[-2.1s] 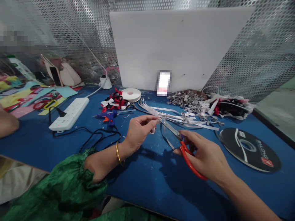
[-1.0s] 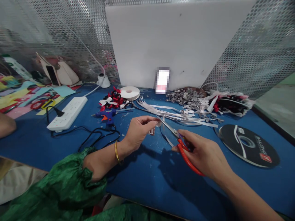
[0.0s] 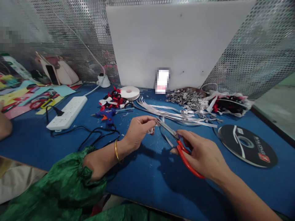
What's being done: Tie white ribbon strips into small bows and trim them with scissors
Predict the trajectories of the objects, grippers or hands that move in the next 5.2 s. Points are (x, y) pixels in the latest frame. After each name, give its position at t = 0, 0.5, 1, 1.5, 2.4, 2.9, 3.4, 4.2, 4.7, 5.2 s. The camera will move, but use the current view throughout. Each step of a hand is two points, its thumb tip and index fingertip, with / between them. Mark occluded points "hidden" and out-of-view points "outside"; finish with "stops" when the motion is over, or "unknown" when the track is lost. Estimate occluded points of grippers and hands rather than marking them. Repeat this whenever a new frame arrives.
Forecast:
red and yellow handled scissors: (181, 143) (181, 144) (186, 140) (186, 137) (187, 134) (178, 139) (178, 144) (177, 143) (184, 135) (185, 135)
small white ribbon bow: (153, 125) (153, 125) (156, 124) (159, 126) (173, 137) (167, 136) (156, 126) (155, 126) (165, 143) (170, 142)
left hand: (158, 123)/(160, 122) (157, 122)/(159, 123) (161, 122)/(162, 121) (165, 125)/(164, 123) (173, 138)/(172, 138) (170, 134)/(169, 138) (161, 125)/(160, 129) (160, 124)/(159, 127) (175, 144)/(170, 133) (174, 143)/(170, 137)
right hand: (175, 147)/(175, 135) (177, 147)/(176, 138) (180, 143)/(181, 133) (177, 143)/(180, 131) (178, 140)/(179, 129) (170, 147)/(171, 134) (172, 151)/(173, 135) (174, 147)/(175, 134) (176, 144)/(176, 130) (175, 144)/(177, 132)

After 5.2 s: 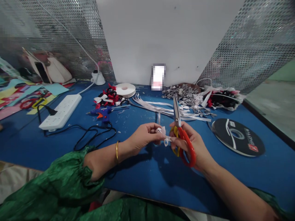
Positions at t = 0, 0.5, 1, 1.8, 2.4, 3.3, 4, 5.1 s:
red and yellow handled scissors: (179, 130) (178, 135) (187, 133) (174, 133) (174, 133) (189, 127) (180, 129) (186, 125)
small white ribbon bow: (165, 137) (162, 135) (160, 121) (153, 113) (155, 115) (155, 116) (168, 142) (170, 135)
left hand: (168, 138)/(165, 132) (161, 123)/(164, 135) (159, 123)/(160, 118) (154, 116)/(155, 114) (155, 119)/(156, 117) (156, 117)/(157, 117) (171, 143)/(170, 144) (167, 132)/(166, 135)
right hand: (170, 138)/(172, 127) (170, 142)/(171, 129) (175, 138)/(180, 124) (171, 139)/(173, 125) (171, 137)/(172, 125) (178, 131)/(182, 121) (172, 137)/(173, 126) (176, 131)/(178, 122)

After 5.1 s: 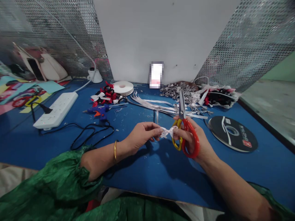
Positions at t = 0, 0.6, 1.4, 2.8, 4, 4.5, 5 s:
red and yellow handled scissors: (183, 122) (169, 139) (181, 127) (174, 134) (183, 126) (178, 127) (177, 128)
small white ribbon bow: (168, 132) (162, 130) (156, 125) (151, 123) (153, 122) (160, 131) (163, 136)
left hand: (165, 129)/(164, 132) (165, 130)/(165, 134) (159, 122)/(161, 120) (155, 122)/(157, 121) (156, 119)/(157, 117) (164, 130)/(162, 126) (163, 128)/(164, 133)
right hand: (173, 128)/(175, 119) (171, 139)/(164, 131) (173, 134)/(176, 120) (173, 139)/(171, 127) (178, 130)/(181, 122) (169, 133)/(172, 123) (169, 134)/(170, 124)

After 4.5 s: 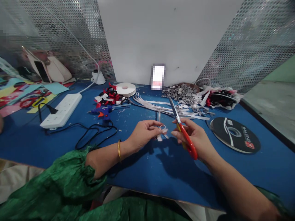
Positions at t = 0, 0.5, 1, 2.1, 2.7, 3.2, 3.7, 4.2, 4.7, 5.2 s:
red and yellow handled scissors: (181, 127) (180, 128) (192, 121) (201, 123) (212, 118) (238, 122) (233, 126) (227, 126) stops
small white ribbon bow: (162, 131) (165, 136) (159, 129) (177, 114) (183, 108) stops
left hand: (166, 130)/(165, 126) (166, 128)/(167, 134) (165, 129)/(163, 130) (184, 114)/(179, 116) (157, 113)/(156, 119) (158, 115)/(157, 121) (160, 124)/(161, 125) (165, 131)/(165, 131) (165, 131)/(166, 132) (169, 134)/(170, 135)
right hand: (171, 133)/(174, 124) (171, 134)/(172, 125) (184, 121)/(185, 118) (195, 114)/(196, 118) (203, 111)/(204, 112) (232, 121)/(239, 122) (228, 124)/(242, 124) (224, 123)/(237, 125) (214, 115)/(215, 114) (194, 118)/(193, 119)

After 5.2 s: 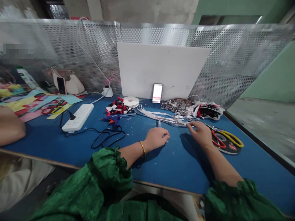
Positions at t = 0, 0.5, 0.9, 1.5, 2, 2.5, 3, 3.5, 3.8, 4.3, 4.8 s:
left hand: (169, 136)/(170, 138) (169, 137)/(169, 138) (169, 138)/(168, 139) (172, 139)/(169, 140) (172, 132)/(167, 137) (169, 131)/(165, 137) (164, 129)/(162, 133) (165, 128)/(161, 134) (164, 121)/(160, 126) (149, 126)/(147, 131) (149, 122)/(144, 128)
right hand: (188, 125)/(187, 126) (186, 125)/(185, 126) (186, 125)/(185, 127) (181, 127)/(185, 132) (174, 132)/(181, 137) (174, 134)/(180, 139) (175, 136)/(177, 141) (173, 135)/(177, 140) (175, 133)/(178, 137) (177, 132)/(180, 136) (177, 133)/(180, 135)

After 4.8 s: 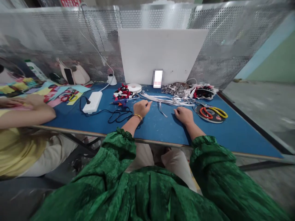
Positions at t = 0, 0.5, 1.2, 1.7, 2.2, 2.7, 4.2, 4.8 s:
small white ribbon bow: (177, 99) (177, 99) (177, 99) (177, 99) (177, 99) (177, 99) (177, 99) (165, 135)
left hand: (151, 102)/(147, 107) (149, 101)/(145, 108) (148, 102)/(145, 108) (150, 104)/(147, 109) (152, 104)/(149, 110) (152, 101)/(154, 100) (163, 103)/(161, 106) (166, 133)/(166, 130)
right hand: (175, 110)/(177, 113) (175, 110)/(176, 112) (174, 110)/(175, 112) (174, 110)/(176, 113) (174, 111)/(176, 113) (172, 112)/(174, 114) (175, 94)/(173, 93) (184, 94)/(180, 93)

